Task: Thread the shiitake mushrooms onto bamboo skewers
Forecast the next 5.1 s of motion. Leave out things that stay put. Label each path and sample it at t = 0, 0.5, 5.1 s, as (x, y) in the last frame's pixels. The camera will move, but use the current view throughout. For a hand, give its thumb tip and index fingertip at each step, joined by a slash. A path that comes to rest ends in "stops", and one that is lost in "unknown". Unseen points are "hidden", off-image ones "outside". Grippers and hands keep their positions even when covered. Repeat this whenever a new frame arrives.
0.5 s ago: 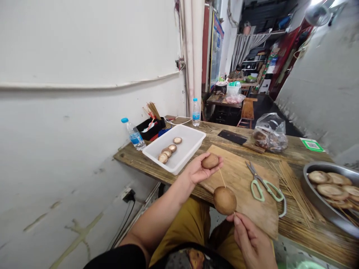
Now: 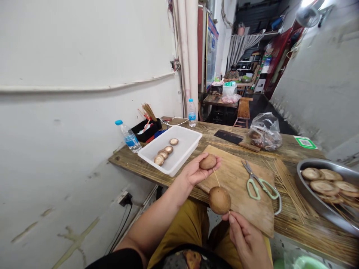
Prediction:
small shiitake mushroom: (208, 162) (209, 162) (228, 167)
large shiitake mushroom: (219, 200) (220, 199) (231, 194)
bamboo skewer: (228, 212) (229, 211) (236, 210)
left hand: (208, 154)/(213, 155) (209, 154)/(213, 152) (237, 186)/(236, 182)

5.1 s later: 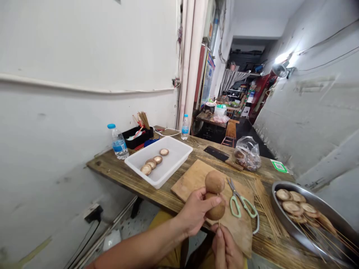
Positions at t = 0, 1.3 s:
small shiitake mushroom: (215, 182) (203, 169)
large shiitake mushroom: (215, 207) (205, 188)
bamboo skewer: (219, 223) (211, 204)
left hand: (221, 199)/(221, 196) (206, 180)/(207, 175)
right hand: (217, 235)/(210, 232) (210, 214)/(207, 214)

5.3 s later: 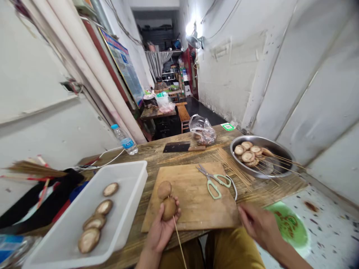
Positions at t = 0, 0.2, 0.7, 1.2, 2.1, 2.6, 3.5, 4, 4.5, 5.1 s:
bamboo skewer: (177, 233) (178, 237) (174, 222) (174, 222) (173, 219) (174, 219) (176, 223) stops
bamboo skewer: hidden hidden hidden hidden (208, 164) (204, 175) (194, 197) (192, 196) stops
right hand: (239, 210)/(239, 211) (238, 180)/(240, 178) (234, 174)/(234, 177) (234, 173)/(234, 176) (219, 180)/(215, 175) unknown

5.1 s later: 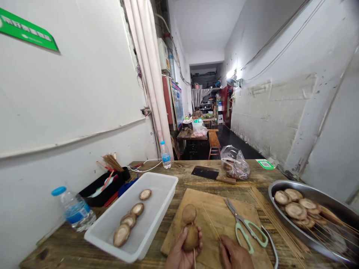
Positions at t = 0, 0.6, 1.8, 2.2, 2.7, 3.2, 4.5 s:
small shiitake mushroom: (189, 214) (184, 214) (175, 207) (179, 208) (183, 210) (185, 212) (182, 221)
large shiitake mushroom: (191, 237) (189, 238) (183, 227) (188, 228) (192, 231) (194, 234) (193, 252)
bamboo skewer: (195, 257) outside outside outside outside outside outside
bamboo skewer: (214, 229) outside (205, 268) outside outside outside outside
left hand: (190, 228)/(194, 226) (189, 229)/(189, 222) (178, 215)/(181, 214) (180, 216)/(185, 215) (185, 220)/(190, 218) (187, 223)/(192, 222) (170, 216)/(193, 215)
right hand: (221, 243)/(217, 241) outside outside outside outside outside outside

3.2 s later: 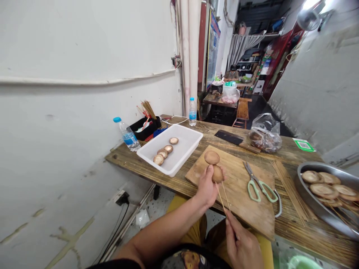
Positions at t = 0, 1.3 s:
large shiitake mushroom: (217, 173) (217, 182)
left hand: (213, 165)/(216, 166) (202, 154)/(220, 160)

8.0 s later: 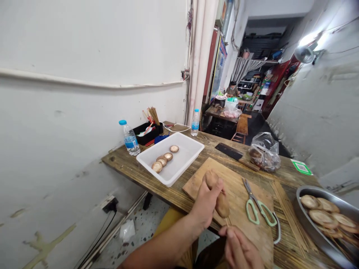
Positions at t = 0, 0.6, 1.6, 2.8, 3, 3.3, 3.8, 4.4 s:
small shiitake mushroom: (211, 179) (224, 189) (217, 191) (224, 189) (224, 191) (225, 190) (250, 214) (213, 170)
large shiitake mushroom: (222, 204) (229, 216) (223, 217) (228, 216) (227, 217) (228, 216) (238, 220) (217, 190)
bamboo skewer: (227, 222) (226, 247) (223, 252) (222, 256) (221, 258) (221, 258) (218, 244) (215, 230)
bamboo skewer: (231, 222) (233, 232) (229, 235) (231, 233) (230, 235) (231, 234) (227, 226) (223, 216)
left hand: (219, 179)/(216, 173) (232, 190)/(231, 191) (225, 191)/(225, 195) (233, 205)/(233, 205) (234, 206)/(232, 206) (235, 206)/(234, 205) (253, 228)/(258, 216) (223, 182)/(222, 183)
right hand: (232, 227)/(223, 234) (230, 235)/(225, 237) (228, 243)/(225, 232) (230, 238)/(219, 237) (227, 246)/(224, 234) (229, 241)/(220, 234) (246, 223)/(246, 203) (225, 242)/(226, 231)

